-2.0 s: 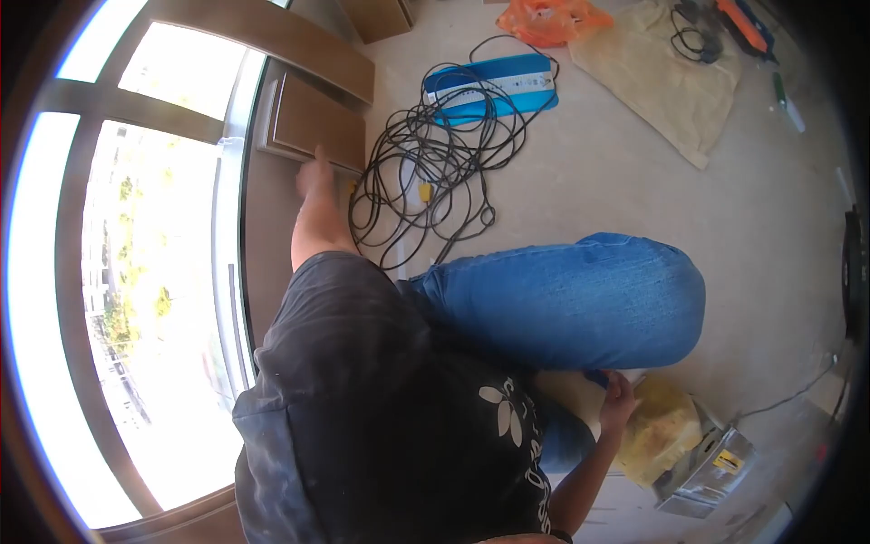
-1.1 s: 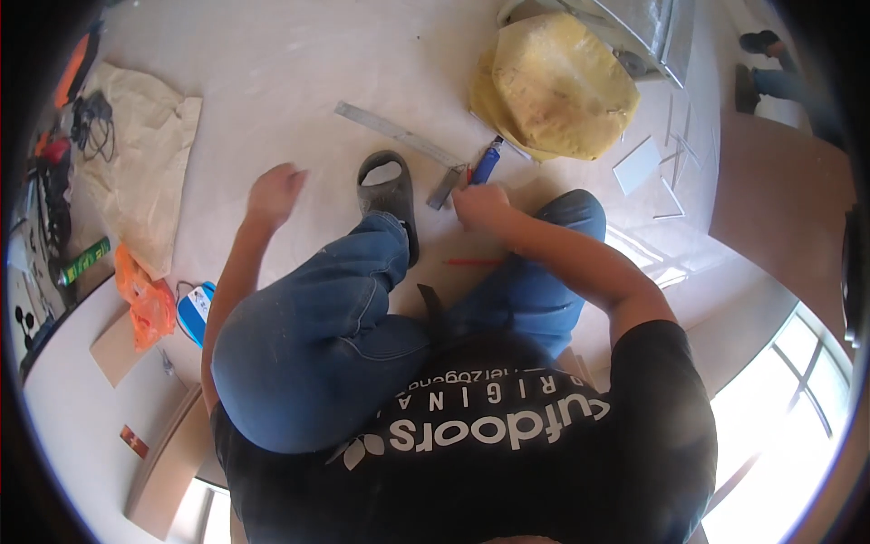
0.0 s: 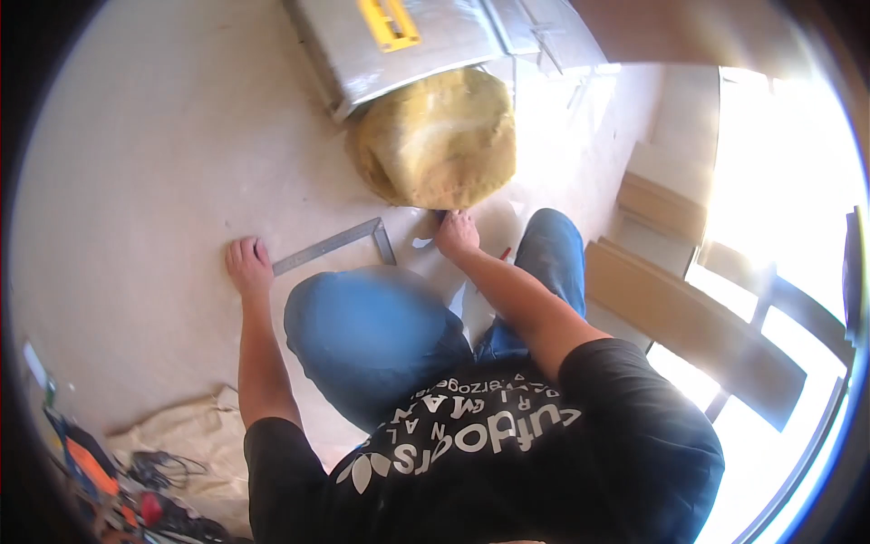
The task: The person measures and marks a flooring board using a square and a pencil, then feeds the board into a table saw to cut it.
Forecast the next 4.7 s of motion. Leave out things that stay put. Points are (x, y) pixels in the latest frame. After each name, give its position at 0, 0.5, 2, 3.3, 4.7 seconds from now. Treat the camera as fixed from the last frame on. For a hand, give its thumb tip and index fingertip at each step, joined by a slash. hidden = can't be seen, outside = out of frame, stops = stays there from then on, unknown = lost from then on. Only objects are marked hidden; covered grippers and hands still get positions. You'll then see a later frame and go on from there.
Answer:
blue utility knife: (485, 183) (522, 156) (542, 108) stops
red pencil: (483, 206) (519, 187) (686, 400) (752, 418) hidden
stack of long flooring boards: (693, 326) (693, 326) (693, 326) (676, 340) (692, 419)
left hand: (260, 240)/(256, 241) (250, 236)/(246, 237) (727, 324)/(727, 323) (778, 364)/(774, 353) (806, 379)/(807, 368)
right hand: (443, 220)/(453, 213) (523, 178)/(537, 161) (681, 396)/(692, 393) (761, 403)/(752, 406) (785, 418)/(781, 416)

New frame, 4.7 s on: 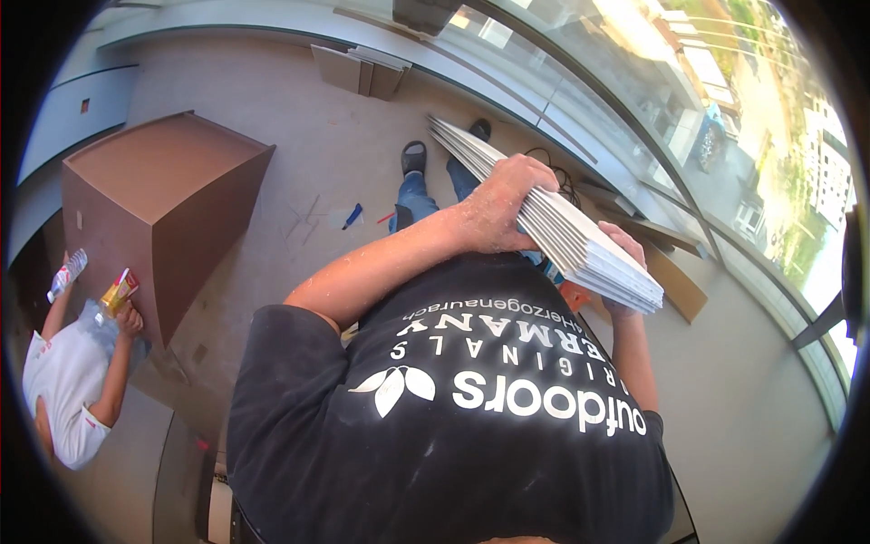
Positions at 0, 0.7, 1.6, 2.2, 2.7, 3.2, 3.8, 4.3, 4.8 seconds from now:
red pencil: hidden hidden hidden hidden (606, 237) (671, 307) (688, 261) (671, 239) (694, 326)
stack of long flooring boards: (557, 224) (563, 220) (580, 203) (587, 196) (579, 187) (571, 238) (581, 229) (576, 238) (558, 225)
single wood-look flooring board: hidden hidden hidden hidden hidden hidden hidden (620, 208) (680, 266)
left hand: (546, 241)/(558, 192) (543, 224)/(546, 183) (562, 228)/(564, 192) (563, 219)/(566, 185) (612, 225)/(610, 181) (581, 254)/(587, 216) (590, 243)/(598, 213) (583, 251)/(580, 216) (567, 247)/(561, 208)
right hand: (599, 254)/(606, 237) (590, 278)/(610, 229) (614, 249)/(632, 229) (603, 239)/(613, 224) (592, 231)/(612, 207) (663, 304)/(650, 267) (671, 267)/(649, 249) (652, 229)/(661, 217) (691, 296)/(698, 289)

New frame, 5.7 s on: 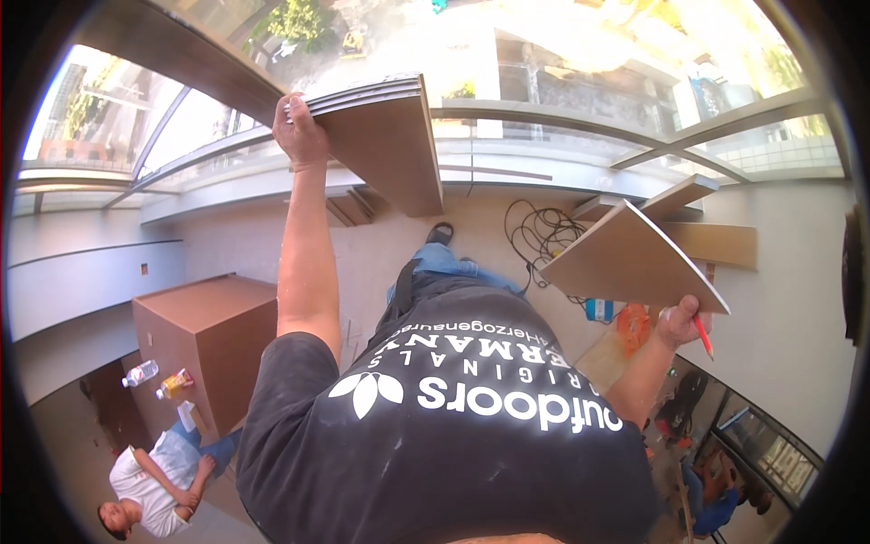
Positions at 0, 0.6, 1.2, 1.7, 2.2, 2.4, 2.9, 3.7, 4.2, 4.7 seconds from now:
red pencil: (703, 335) (701, 347) (675, 344) (665, 352) (653, 367) (654, 360) (638, 391) (551, 511) (497, 351) (478, 383)
stack of long flooring boards: (385, 136) (407, 129) (414, 128) (397, 137) (387, 133) (384, 133) (404, 121) stops
single wood-look flooring board: (632, 265) (620, 264) (606, 260) (608, 265) (596, 273) (597, 269) (605, 291) (687, 367) (573, 485) (520, 450)
left hand: (293, 100)/(304, 97) (313, 62)/(319, 65) (318, 48)/(325, 51) (328, 56)/(312, 56) (334, 60)/(307, 67) (338, 63)/(311, 64) (523, 148)/(526, 128) (706, 382)/(694, 370) (617, 507)/(615, 494) (496, 486)/(504, 475)
right hand: (689, 295)/(694, 272) (702, 310)/(697, 280) (671, 301)/(667, 280) (663, 302)/(657, 302) (657, 319)/(641, 317) (659, 312)/(652, 305) (655, 337)/(652, 331) (566, 514)/(568, 501) (496, 344)/(507, 357) (501, 344)/(499, 336)

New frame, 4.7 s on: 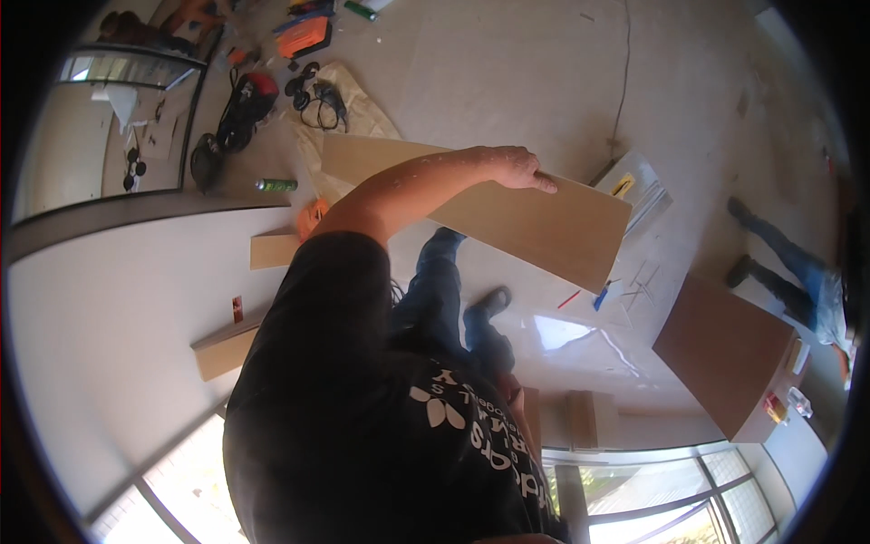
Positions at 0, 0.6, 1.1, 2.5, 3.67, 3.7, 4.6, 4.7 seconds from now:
red pencil: (532, 322) (565, 272) (512, 245) (530, 215) (521, 236) (521, 236) (551, 208) (555, 200)
metal try square: (521, 225) (521, 225) (521, 225) (531, 183) (537, 189) stops
single wood-look flooring board: (496, 211) (498, 167) (492, 155) (498, 147) stops
left hand: (552, 186)/(530, 178) (552, 192)/(535, 178) (522, 161)/(511, 147) (501, 190)/(511, 186) (519, 199)/(536, 191) stops
right hand: (497, 377)/(497, 379) (561, 265)/(566, 261) (505, 241)/(516, 236) (525, 211)/(534, 207) (517, 234)/(522, 227) (517, 234)/(522, 227) (549, 200)/(549, 199) (549, 194)/(551, 193)

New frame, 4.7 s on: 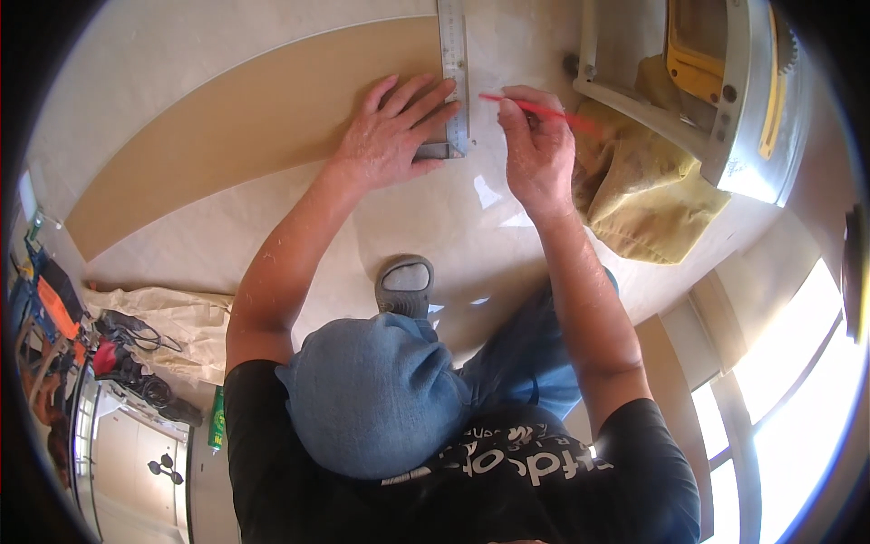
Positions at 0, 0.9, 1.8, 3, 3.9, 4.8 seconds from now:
red pencil: (541, 112) (481, 49) (477, 96) (480, 146) (478, 132) hidden
metal try square: (455, 95) (454, 93) (456, 95) (456, 101) (456, 97) (502, 195)
single wood-look flooring board: (265, 120) (265, 120) (265, 120) (265, 120) (265, 120) (201, 127)
left hand: (435, 159)/(458, 104) (436, 163)/(458, 105) (434, 160)/(454, 108) (435, 160)/(459, 105) (436, 159)/(455, 105) (255, 202)/(234, 197)
right hand: (506, 107)/(508, 93) (493, 80)/(493, 60) (493, 136)/(487, 116) (498, 187)/(493, 164) (494, 176)/(489, 159) (481, 55)/(497, 63)

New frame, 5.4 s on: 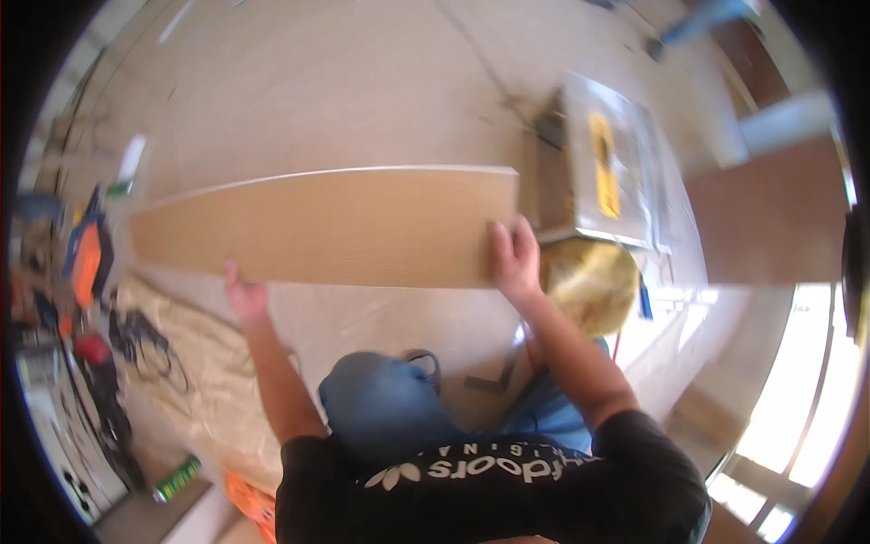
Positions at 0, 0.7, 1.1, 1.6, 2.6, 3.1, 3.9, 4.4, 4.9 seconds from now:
single wood-look flooring board: (340, 227) (349, 91) (399, 122) (392, 121) (427, 76) stops
left hand: (230, 261)/(234, 246) (236, 124)/(231, 112) (299, 118)/(295, 109) (310, 98)/(309, 91) (322, 83)/(320, 77) (323, 77)/(323, 72) (319, 80)/(319, 75) stops
right hand: (495, 229)/(493, 231) (672, 155)/(675, 148) (625, 80)/(628, 81) (633, 85)/(634, 84) (557, 113)/(561, 102) stops

